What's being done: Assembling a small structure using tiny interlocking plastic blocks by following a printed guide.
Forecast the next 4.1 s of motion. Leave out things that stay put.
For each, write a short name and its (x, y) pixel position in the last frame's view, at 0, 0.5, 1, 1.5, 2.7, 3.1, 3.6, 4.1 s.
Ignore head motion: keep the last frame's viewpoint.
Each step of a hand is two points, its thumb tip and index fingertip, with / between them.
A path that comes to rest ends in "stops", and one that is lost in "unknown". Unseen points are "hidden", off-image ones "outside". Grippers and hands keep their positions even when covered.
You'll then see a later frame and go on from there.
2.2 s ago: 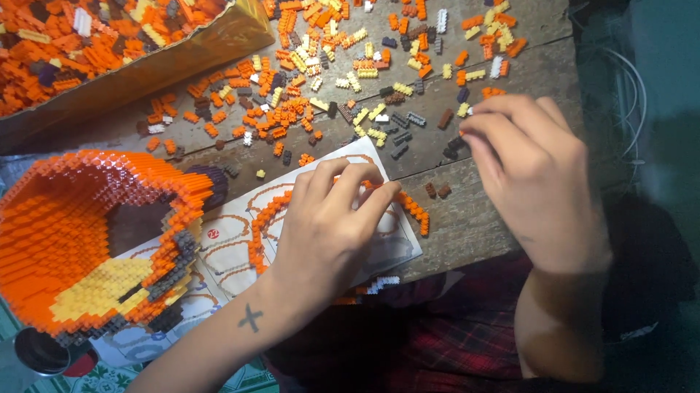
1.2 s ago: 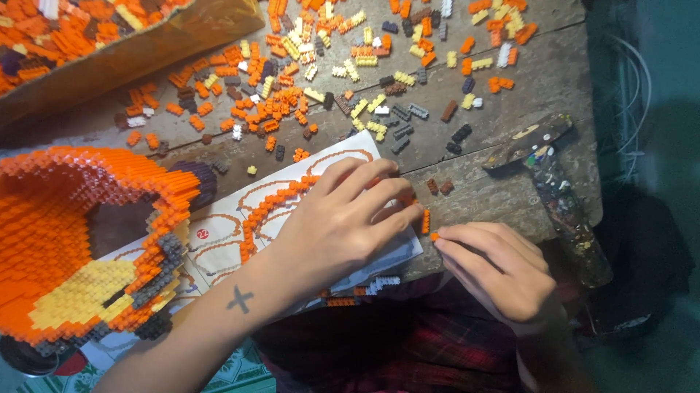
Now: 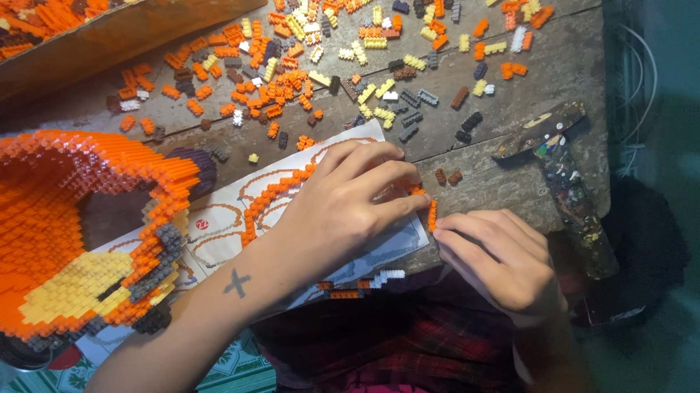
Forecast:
small orange brick: (433, 229) (435, 225) (437, 222) (439, 218) (426, 217) stops
left hand: (406, 220)/(425, 197) (408, 216)/(427, 193) (402, 215)/(429, 192) (399, 214)/(433, 188) (393, 208)/(421, 186) (393, 208)/(421, 188) (394, 208)/(422, 188) (401, 208)/(424, 188)
right hand: (437, 247)/(439, 236) (442, 243)/(438, 229) (445, 232)/(443, 226) (632, 270)/(602, 245) (529, 143)/(525, 101) (531, 144)/(526, 105) (533, 145)/(530, 101) (563, 203)/(590, 169)

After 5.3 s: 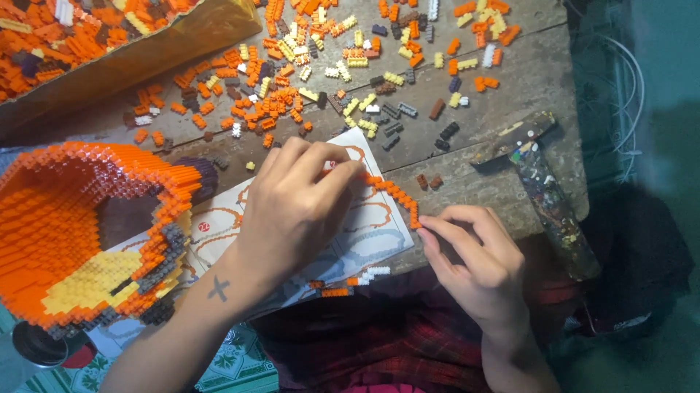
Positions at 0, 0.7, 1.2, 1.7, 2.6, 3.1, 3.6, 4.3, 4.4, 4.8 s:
curved orange block ring: (366, 178) (361, 178) (319, 171) (273, 189) (323, 176) (338, 174) (295, 186) (300, 185) stops
small orange brick: (453, 68) (453, 68) (453, 68) (446, 56) hidden hidden (423, 237) (419, 234) stops
left hand: (357, 175)/(356, 167) (359, 178)/(353, 169) (390, 225)/(408, 207) (372, 201)/(379, 182) (366, 182)/(362, 163) (374, 187)/(371, 172) (388, 219)/(395, 197) (381, 220)/(393, 202) stops
right hand: (425, 234)/(425, 220) (425, 234)/(425, 219) (466, 232)/(456, 206) (453, 62)/(445, 49) (445, 239)/(442, 226) (445, 248)/(438, 227) (432, 257)/(429, 244) (428, 256)/(425, 238) stops

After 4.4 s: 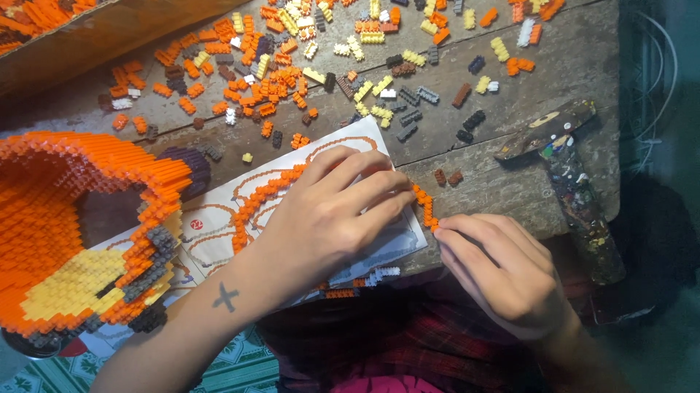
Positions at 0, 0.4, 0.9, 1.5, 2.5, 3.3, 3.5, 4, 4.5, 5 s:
small orange brick: (513, 67) (513, 67) (513, 67) (513, 67) (511, 72) (461, 196) (450, 222) (436, 228) stops
small orange brick: (526, 64) (526, 64) (526, 64) (526, 64) hidden hidden (483, 210) (486, 213) (486, 213) hidden
left hand: (396, 214)/(406, 192) (394, 211)/(406, 192) (394, 209)/(400, 188) (394, 210)/(400, 186) (387, 208)/(395, 183) stops
right hand: (443, 251)/(441, 232) (445, 253)/(439, 229) (447, 260)/(442, 237) (442, 271)/(434, 244) (524, 92)/(521, 66) (480, 250)/(469, 214) (466, 254)/(454, 226) (447, 253)/(444, 237) (448, 256)/(442, 235) (492, 239)/(480, 210)

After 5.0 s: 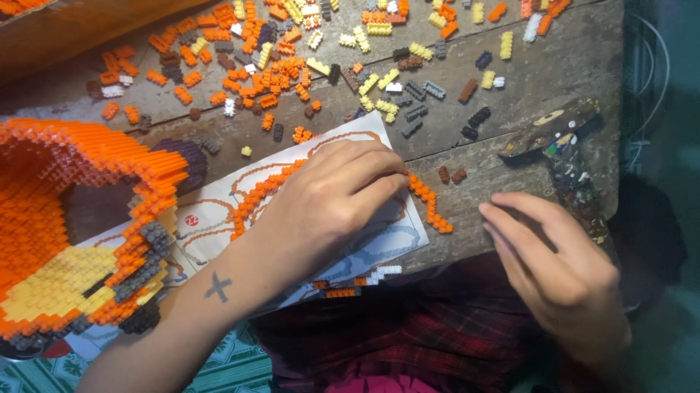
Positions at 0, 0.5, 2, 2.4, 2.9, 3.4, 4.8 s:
small orange brick: (446, 229) (450, 227) (458, 232) (457, 233) (457, 233) (454, 236) (443, 245)
left hand: (395, 205)/(401, 182) (398, 203)/(404, 185) (400, 205)/(406, 180) (397, 202)/(405, 180) (391, 194)/(405, 169) (392, 192)/(404, 167) (387, 190)/(397, 170)
right hand: (496, 237)/(485, 207) (487, 245)/(478, 226) (461, 254)/(462, 239) (462, 260)/(456, 235) (512, 148)/(501, 121) outside (296, 2)/outside

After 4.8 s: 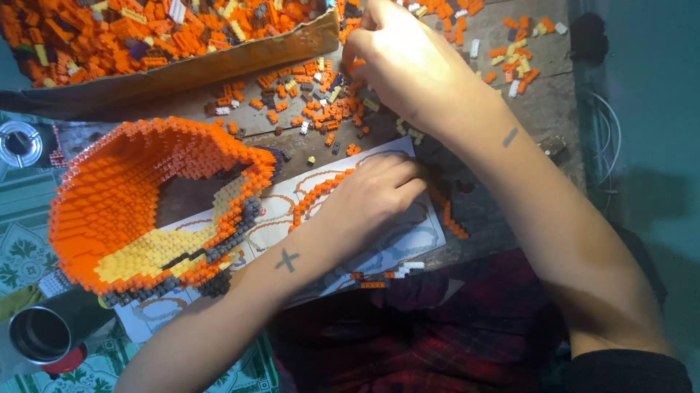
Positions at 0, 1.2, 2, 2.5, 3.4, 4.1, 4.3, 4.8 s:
curved orange block ring: (351, 172) (356, 172) (356, 172) (356, 174) (358, 175) (358, 175) (358, 175) (348, 188)
small orange brick: hidden (494, 233) (469, 251) (468, 247) (468, 242) (468, 244) (468, 245) (475, 244)
right hand: (360, 75)/(361, 64) (497, 252)/(495, 237) (467, 258)/(472, 253) (469, 261)/(470, 253) (471, 259)/(468, 249) (470, 263)/(468, 250) (472, 267)/(470, 251) (477, 257)/(481, 243)

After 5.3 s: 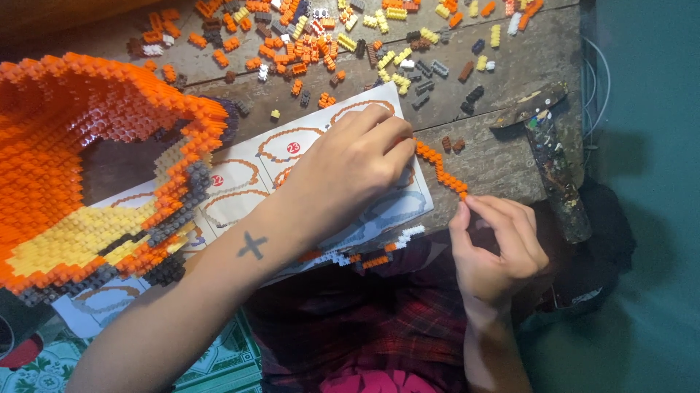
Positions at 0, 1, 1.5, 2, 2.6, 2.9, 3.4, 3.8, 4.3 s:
curved orange block ring: (421, 148) (418, 146) (405, 141) (361, 135) (352, 135) (346, 128) (343, 117) (338, 115) (337, 113)
small orange brick: (463, 189) (461, 186) (460, 187) (460, 189) (456, 190) (455, 191) (448, 194) (448, 193) (453, 191)
small orange brick: (463, 196) (458, 194) (456, 197) (457, 198) (451, 200) stops
left hand: (398, 160)/(406, 146) (399, 160)/(402, 149) (412, 159)/(429, 141) (368, 147)/(363, 149) (366, 268)/(368, 237) (349, 272)/(361, 244) (345, 260)/(353, 234) (356, 244)/(356, 221) (348, 245)/(349, 219)
right hand: (463, 211)/(469, 196) (458, 208)/(462, 188) (459, 210)/(462, 191) (459, 213)/(463, 194) (453, 207)/(457, 194) (450, 214)/(457, 200) (451, 215)/(454, 192) (493, 15)/outside outside

